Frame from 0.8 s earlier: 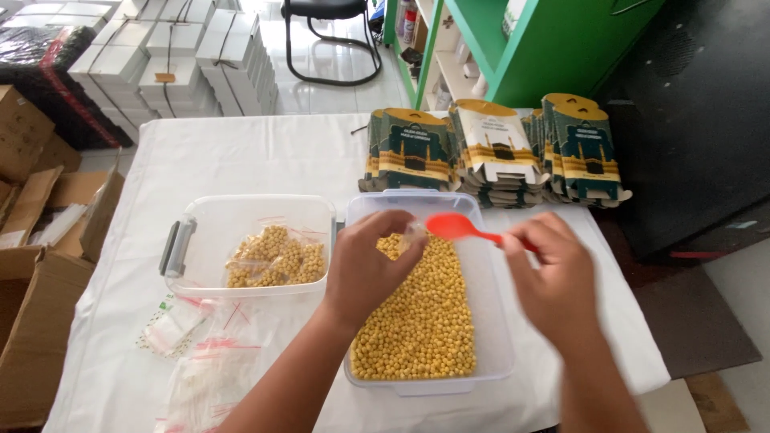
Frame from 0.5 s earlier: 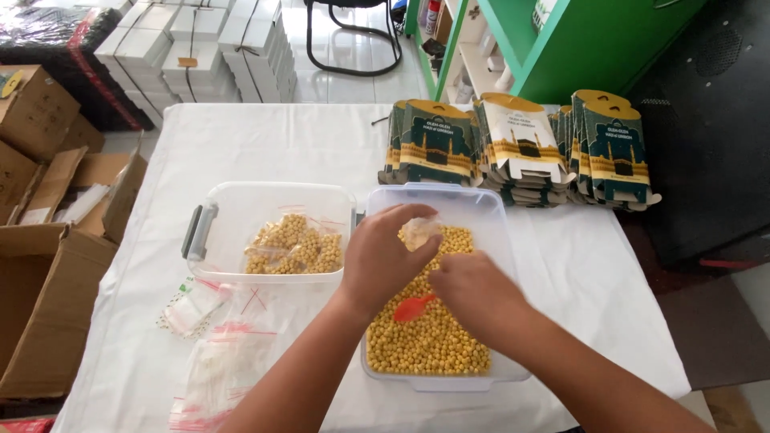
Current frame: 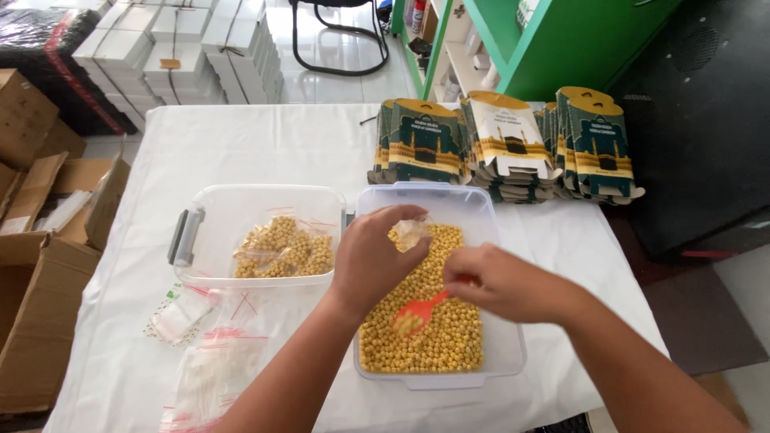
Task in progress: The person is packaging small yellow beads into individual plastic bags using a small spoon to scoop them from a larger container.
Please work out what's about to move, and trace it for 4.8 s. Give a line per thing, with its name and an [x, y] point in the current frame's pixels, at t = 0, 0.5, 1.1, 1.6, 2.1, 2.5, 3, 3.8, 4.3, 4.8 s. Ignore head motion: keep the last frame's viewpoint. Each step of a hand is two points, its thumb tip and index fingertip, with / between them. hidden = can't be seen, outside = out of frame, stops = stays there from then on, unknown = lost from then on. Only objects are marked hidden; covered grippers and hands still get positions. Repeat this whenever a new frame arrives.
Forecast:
small red plastic spoon: [433, 302] [482, 222] [428, 297] [423, 316] [488, 220] [480, 204] [422, 330] [495, 227] [476, 214] [446, 202]
left hand: [429, 240]/[423, 213] [439, 253]/[431, 224] [425, 228]/[413, 203] [427, 234]/[417, 204] [433, 244]/[428, 218] [434, 245]/[423, 217] [429, 234]/[420, 208] [440, 248]/[425, 220] [439, 253]/[427, 222] [435, 240]/[417, 216]
right hand: [445, 285]/[452, 296] [506, 206]/[523, 227] [447, 283]/[450, 290] [433, 300]/[437, 307] [508, 209]/[520, 229] [505, 194]/[518, 211] [431, 306]/[434, 313] [508, 213]/[515, 231] [497, 201]/[512, 216] [428, 247]/[442, 233]

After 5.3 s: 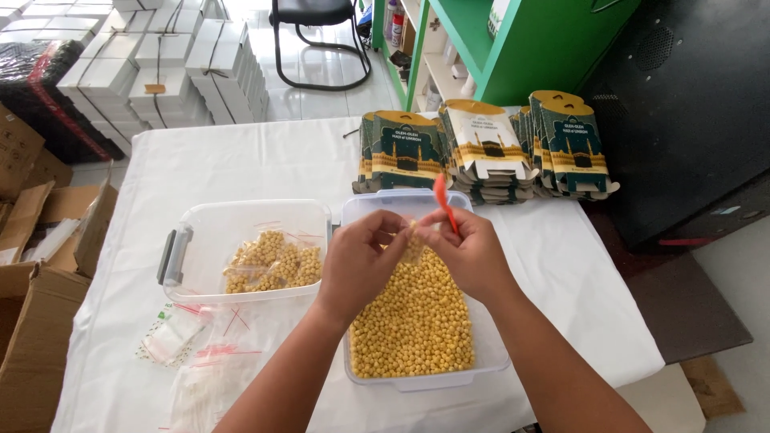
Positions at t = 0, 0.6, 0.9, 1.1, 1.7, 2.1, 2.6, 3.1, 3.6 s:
small red plastic spoon: [446, 206] [432, 205] [418, 246] [415, 286] [411, 305] stops
small clear zip bag: [409, 243] [409, 244] [394, 237] [402, 234] [413, 242] [414, 243] [415, 250] hidden hidden
left hand: [410, 236]/[407, 230] [402, 230]/[405, 231] [383, 222]/[385, 226] [394, 227]/[396, 230] [404, 226]/[404, 231] [407, 229]/[409, 234] [408, 233]/[406, 238] [272, 211]/[272, 189] [242, 417]/[238, 411]
right hand: [420, 233]/[421, 229] [434, 222]/[427, 226] [426, 253]/[430, 264] [429, 275]/[435, 281] [422, 228]/[424, 231] [423, 229]/[424, 235] [417, 232]/[424, 237] [418, 231]/[435, 243] [409, 260]/[433, 273]

